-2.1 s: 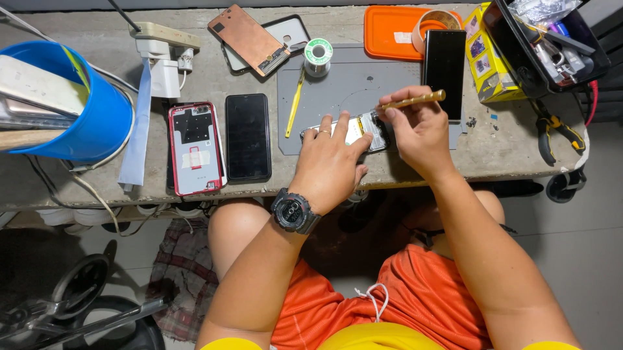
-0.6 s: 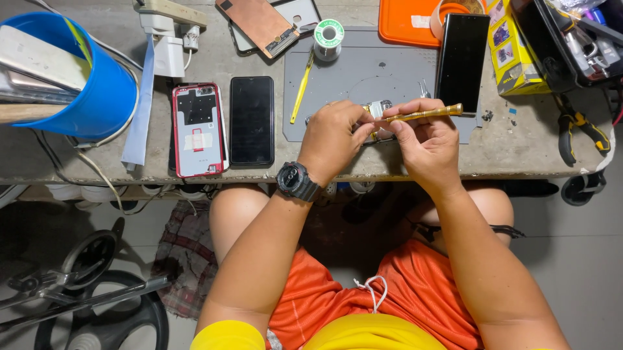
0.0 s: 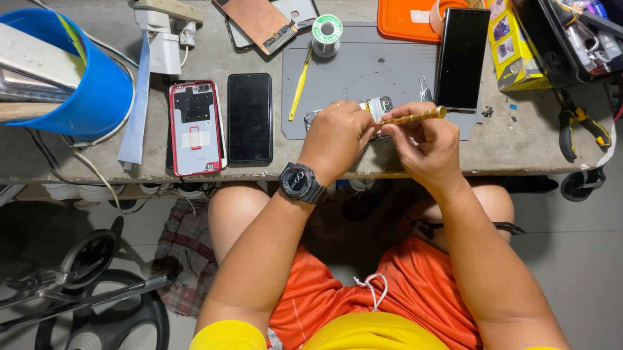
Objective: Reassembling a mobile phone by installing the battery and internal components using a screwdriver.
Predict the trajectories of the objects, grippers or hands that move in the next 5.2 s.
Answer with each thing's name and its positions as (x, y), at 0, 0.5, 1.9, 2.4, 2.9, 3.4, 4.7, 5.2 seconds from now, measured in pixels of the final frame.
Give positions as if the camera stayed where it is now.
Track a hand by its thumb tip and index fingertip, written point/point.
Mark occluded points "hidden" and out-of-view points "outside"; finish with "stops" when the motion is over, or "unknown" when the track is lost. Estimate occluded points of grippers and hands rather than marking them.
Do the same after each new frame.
gold precision screwdriver: (413, 118) (421, 106) (432, 85) (421, 86) (417, 84) (415, 81) (411, 86) (408, 90)
left hand: (371, 127)/(367, 129) (375, 129)/(371, 122) (370, 129)/(368, 116) (372, 129)/(369, 117) (374, 133)/(366, 120) stops
right hand: (392, 121)/(397, 114) (397, 115)/(403, 107) (412, 94)/(415, 87) (403, 98)/(408, 81) (407, 93)/(421, 56) (422, 85)/(419, 43) (410, 87)/(407, 54) (393, 86)/(405, 60)

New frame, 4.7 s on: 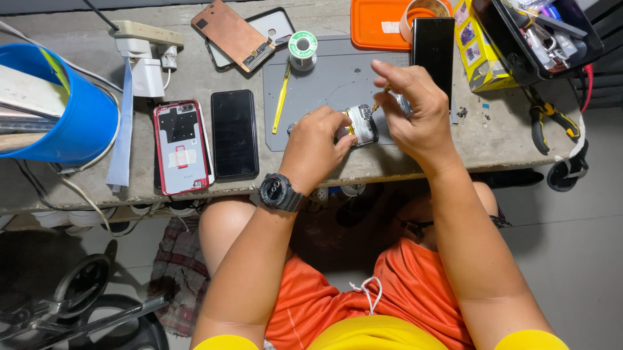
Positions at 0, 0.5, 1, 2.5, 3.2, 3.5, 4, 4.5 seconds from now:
gold precision screwdriver: (385, 93) (382, 98) (421, 69) (404, 90) (393, 103) (397, 104) (373, 122) (375, 121)
left hand: (354, 139)/(346, 127) (354, 139)/(345, 129) (352, 134)/(349, 124) (346, 122)/(342, 109) (345, 118)/(347, 115) (327, 106)/(326, 104) (272, 89)/(280, 97) (279, 92)/(281, 95)
right hand: (384, 94)/(377, 64) (368, 94)/(375, 70) (396, 74)/(402, 66) (377, 96)/(379, 88) (365, 112)/(368, 102) (370, 111)/(372, 103) (346, 134)/(347, 127) (349, 129)/(351, 123)

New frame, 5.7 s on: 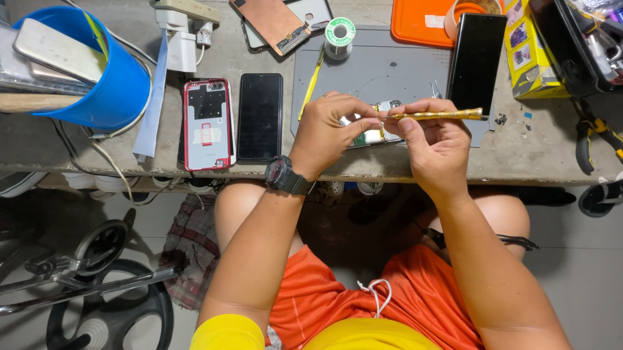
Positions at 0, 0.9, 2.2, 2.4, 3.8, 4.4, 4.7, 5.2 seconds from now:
gold precision screwdriver: (434, 116) (437, 117) (433, 112) (431, 114) (409, 99) (401, 103) (396, 101) (402, 95)
left hand: (382, 120)/(379, 115) (385, 118)/(383, 116) (365, 115)/(368, 106) (364, 117)/(368, 108) (408, 114)/(405, 100) (401, 112)/(401, 110) (395, 109)/(398, 112) (393, 114)/(401, 109)
right hand: (404, 116)/(408, 110) (406, 118)/(411, 111) (408, 119)/(411, 112) (405, 121)/(408, 113) (394, 113)/(398, 114) (405, 108)/(391, 84) (399, 96)/(388, 77) (395, 95)/(394, 72)

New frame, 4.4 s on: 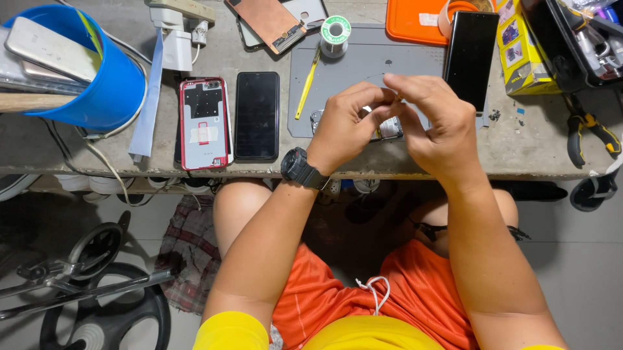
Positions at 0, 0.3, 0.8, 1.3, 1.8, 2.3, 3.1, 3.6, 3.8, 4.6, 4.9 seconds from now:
left hand: (397, 108)/(398, 106) (391, 105)/(395, 108) (390, 110)/(397, 106) (357, 106)/(367, 93) stops
right hand: (401, 103)/(388, 79) (396, 92)/(385, 72) (391, 91)/(390, 67) (395, 97)/(398, 68) (390, 97)/(396, 74) (394, 102)/(393, 72) (393, 105)/(398, 73) (396, 107)/(396, 74) (394, 107)/(396, 77) (400, 105)/(395, 72) (390, 102)/(390, 73)

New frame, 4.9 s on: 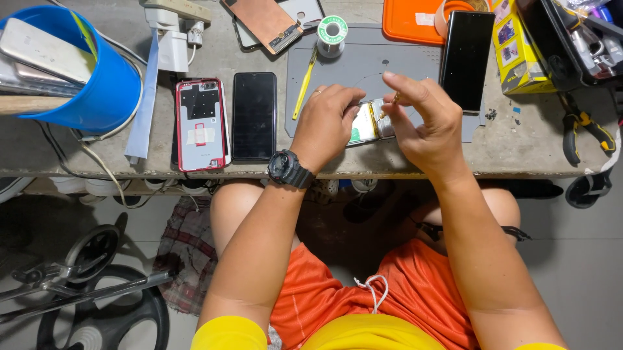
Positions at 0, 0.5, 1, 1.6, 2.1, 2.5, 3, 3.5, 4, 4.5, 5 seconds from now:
gold precision screwdriver: (392, 101) (393, 100) (394, 97) (394, 99) (392, 100) (454, 62) (428, 60) (417, 64) (427, 64) (414, 80) (427, 77)
right hand: (387, 102)/(386, 74) (390, 101)/(386, 70) (390, 98)/(389, 65) (385, 103)/(390, 72) (382, 101)/(383, 75) (436, 65)/(445, 52) (409, 63)/(413, 56) (400, 67)/(400, 58) (405, 69)/(403, 60) (394, 85)/(393, 78) (409, 80)/(408, 72)

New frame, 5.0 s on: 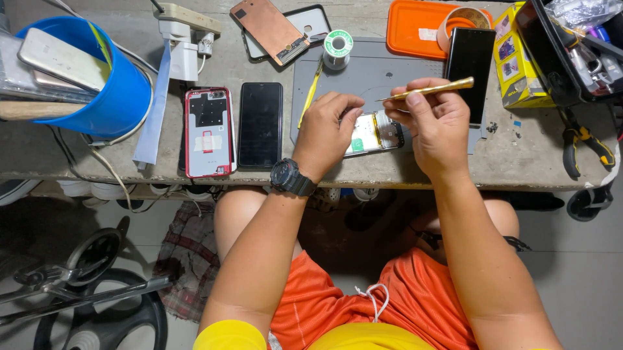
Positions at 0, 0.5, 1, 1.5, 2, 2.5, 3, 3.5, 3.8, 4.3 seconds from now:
gold precision screwdriver: (430, 90) (420, 112) (371, 150) (414, 102) (448, 105) (437, 107) (428, 116) (426, 115) (440, 105) (434, 98)
left hand: (357, 107)/(363, 102) (358, 121)/(356, 117) (358, 114)/(354, 116) (368, 104)/(367, 108) (374, 109)/(380, 114) (373, 107)/(380, 119) (370, 106)/(377, 117) (371, 108)/(378, 120) (359, 99)/(369, 107) (362, 105)/(367, 103)
right hand: (413, 93)/(412, 86) (408, 113)/(400, 114) (378, 143)/(370, 139) (402, 119)/(394, 111) (415, 106)/(426, 97) (403, 111)/(406, 104) (393, 117)/(397, 110) (394, 118)/(398, 109) (405, 111)/(409, 101) (407, 105)/(409, 98)

